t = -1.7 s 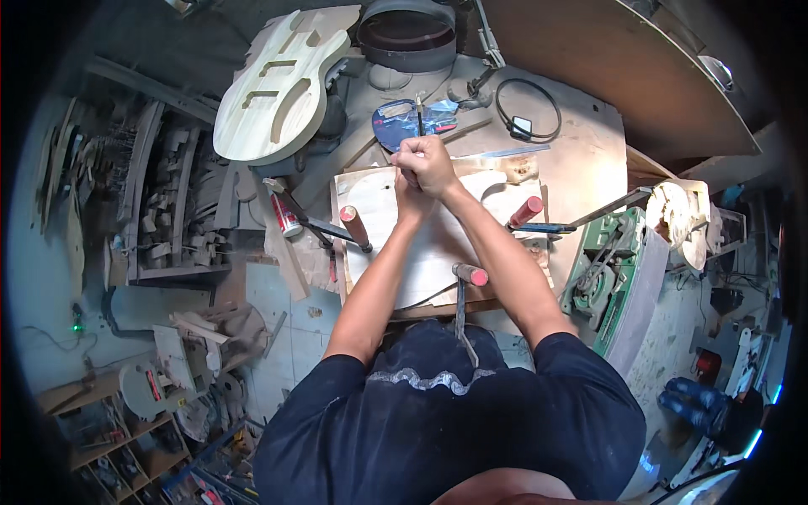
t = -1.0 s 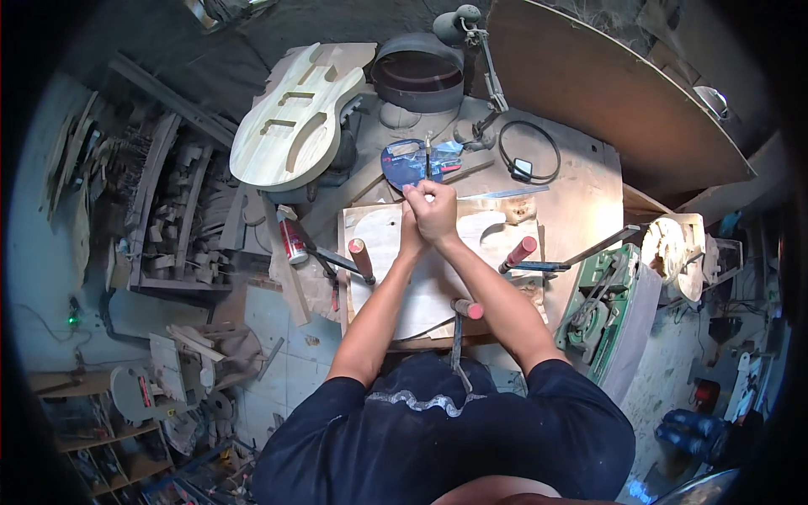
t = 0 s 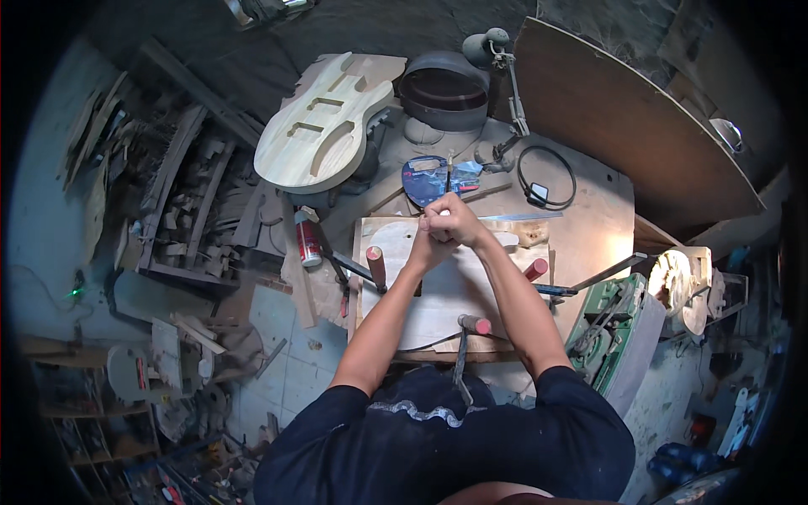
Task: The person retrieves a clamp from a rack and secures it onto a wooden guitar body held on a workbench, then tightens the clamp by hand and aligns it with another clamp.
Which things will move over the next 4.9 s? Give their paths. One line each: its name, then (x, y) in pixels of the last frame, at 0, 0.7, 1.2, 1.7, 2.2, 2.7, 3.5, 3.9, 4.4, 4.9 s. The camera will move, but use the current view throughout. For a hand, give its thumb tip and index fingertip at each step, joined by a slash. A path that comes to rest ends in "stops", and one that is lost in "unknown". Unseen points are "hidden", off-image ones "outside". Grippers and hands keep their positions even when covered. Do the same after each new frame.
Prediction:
red-handled F-clamp: (447, 193) (446, 194) (449, 190) (444, 199) (441, 227) (432, 227) stops
F-clamp with worn brown handle: (360, 271) (360, 271) (360, 271) (360, 271) (360, 271) (359, 268) (348, 287) stops
left hand: (459, 239)/(450, 226) (454, 236)/(447, 220) (456, 241)/(452, 224) (455, 240)/(449, 224) (450, 254)/(443, 232) (345, 247)/(331, 233) (352, 274)/(354, 270) stops
right hand: (423, 225)/(440, 232) (416, 212)/(431, 227) (422, 223)/(437, 233) (420, 224)/(436, 229) (430, 205)/(435, 212) (427, 302)/(437, 286) (357, 273)/(366, 271) (369, 276)/(391, 275) (375, 249)/(380, 266) (380, 280)/(398, 273)

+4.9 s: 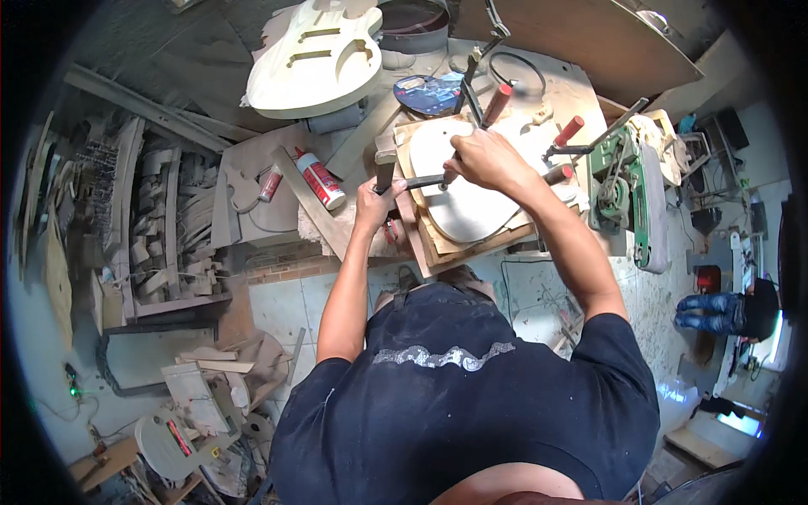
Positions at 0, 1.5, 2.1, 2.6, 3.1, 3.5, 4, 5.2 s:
F-clamp with worn brown handle: (424, 181) (429, 178) (428, 179) (428, 179) (411, 180) (408, 180) (396, 189) (417, 185)
left hand: (404, 183)/(401, 183) (409, 182)/(405, 182) (411, 181)/(406, 182) (412, 181)/(405, 187) (405, 189)/(392, 180) (395, 222)/(372, 215) (375, 205)/(365, 190) (394, 189)/(395, 183)
right hand: (452, 165)/(465, 154) (469, 157)/(468, 151) (483, 162)/(465, 164) (466, 151)/(474, 148) (402, 163)/(400, 144) (410, 158)/(406, 155) (401, 174)/(395, 163) (445, 165)/(454, 159)

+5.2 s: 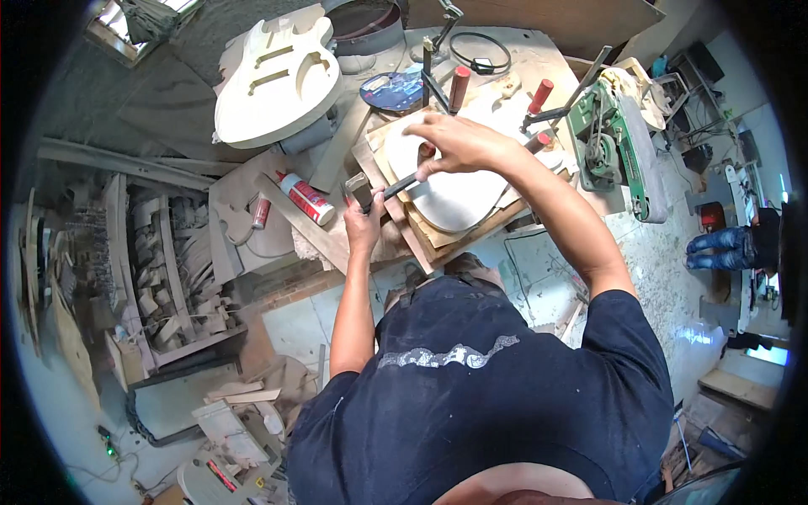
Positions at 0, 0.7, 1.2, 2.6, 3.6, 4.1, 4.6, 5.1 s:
right hand: (423, 160)/(430, 152) (431, 161)/(424, 156) (424, 168)/(408, 148) (424, 167)/(430, 156) (425, 150)/(433, 145) (424, 165)/(424, 153) (447, 158)/(419, 159) (424, 157)/(430, 146)

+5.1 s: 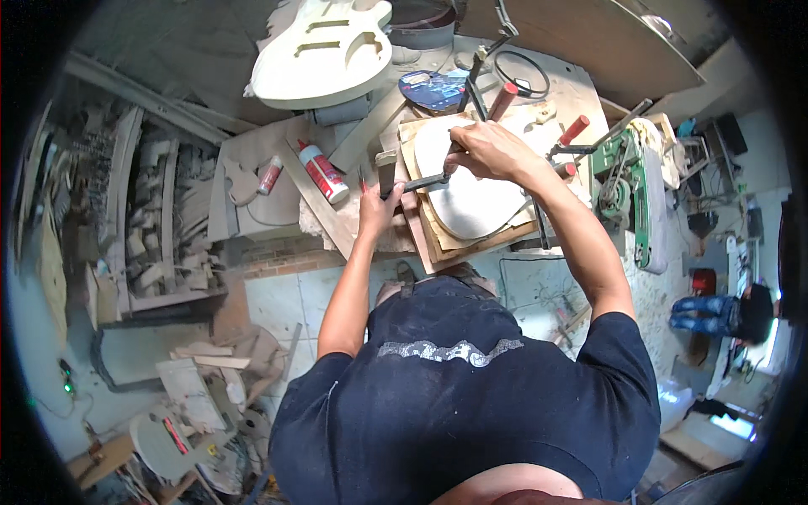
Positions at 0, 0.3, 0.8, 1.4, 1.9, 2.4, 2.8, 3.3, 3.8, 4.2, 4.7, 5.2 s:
F-clamp with worn brown handle: (424, 182) (424, 181) (421, 182) (419, 181) (415, 180) (415, 180) (416, 180) (414, 182) (414, 174) (404, 181) (411, 176) (428, 177)
left hand: (401, 186)/(400, 183) (399, 164)/(396, 180) (395, 161)/(386, 183) (392, 162)/(386, 180) (391, 165)/(386, 180) (391, 169)/(387, 178) (389, 168)/(387, 174) (411, 186)/(387, 171) (463, 152)/(444, 158) (455, 138)/(445, 154) (459, 146)/(444, 156) (459, 168)/(445, 161)
right hand: (455, 159)/(463, 150) (449, 158)/(466, 148) (450, 170)/(441, 153) (443, 165)/(439, 148) (442, 166)/(443, 146) (439, 166)/(455, 149) (439, 168)/(434, 153) (450, 178)/(458, 160) (471, 215)/(477, 194) (471, 213)/(474, 195) unknown

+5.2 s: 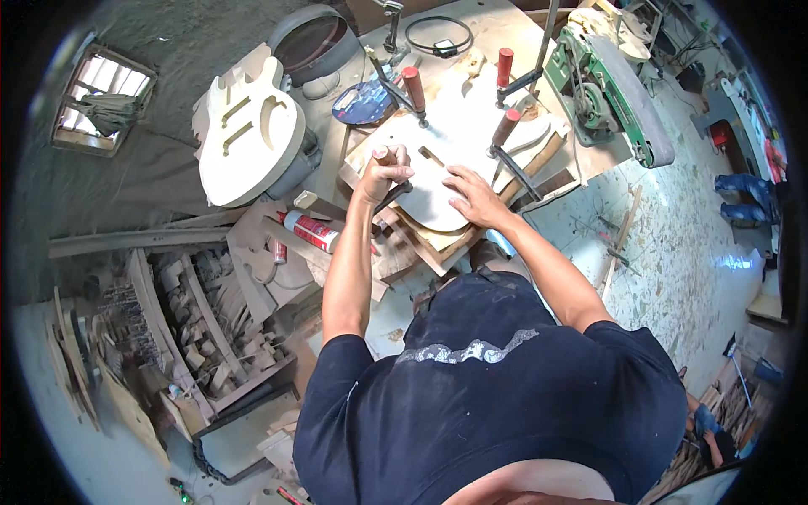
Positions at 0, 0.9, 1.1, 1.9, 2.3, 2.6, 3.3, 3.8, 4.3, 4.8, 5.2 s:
F-clamp with worn brown handle: (390, 194) (370, 204) (389, 192) (391, 189) (392, 193) (370, 204) (371, 202) (386, 187) (376, 191) stops
left hand: (414, 170)/(398, 170) (400, 143)/(398, 161) (414, 165)/(395, 171) (407, 153)/(396, 167) (403, 153)/(389, 166) (404, 143)/(399, 163) (400, 139)/(401, 157) (409, 152)/(394, 166) (435, 149)/(422, 138) (506, 65)/(502, 73) (494, 61)/(494, 76)
right hand: (454, 202)/(448, 182) (454, 203)/(448, 185) (454, 202)/(448, 183) (455, 201)/(449, 183) (455, 202)/(450, 184) (456, 202)/(451, 184) (455, 201)/(451, 183) (453, 202)/(449, 183) (598, 105)/(580, 104) (539, 58)/(544, 54) (518, 56)/(515, 60)

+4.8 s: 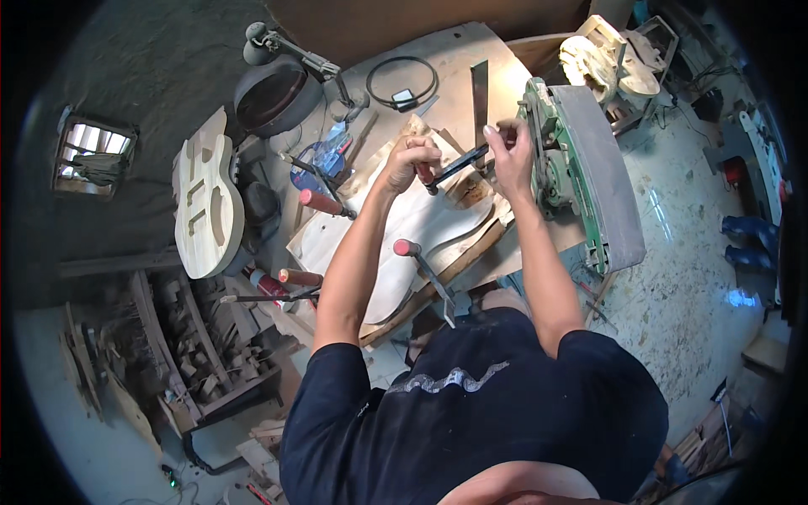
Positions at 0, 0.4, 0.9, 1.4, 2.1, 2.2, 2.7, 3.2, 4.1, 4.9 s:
red-handled F-clamp with blue arm: (457, 164) (458, 165) (438, 174) (460, 164) (462, 160) (456, 164) (445, 171) (451, 167) stops
left hand: (437, 149)/(433, 157) (427, 140)/(424, 162) (433, 190)/(423, 173) (432, 195)/(428, 193) (435, 192)/(430, 186) (438, 191)/(433, 186) (440, 187)/(433, 180) (434, 184)/(433, 175) (440, 182)/(436, 175) (441, 184)/(436, 174)
right hand: (485, 131)/(496, 122) (459, 130)/(460, 131) (417, 171)/(405, 152) (388, 155)/(405, 165) (387, 152)/(408, 162) (388, 168)/(411, 169) (386, 168)/(414, 167) (422, 167)/(415, 160) (419, 164)/(421, 156) (418, 162)/(427, 160)

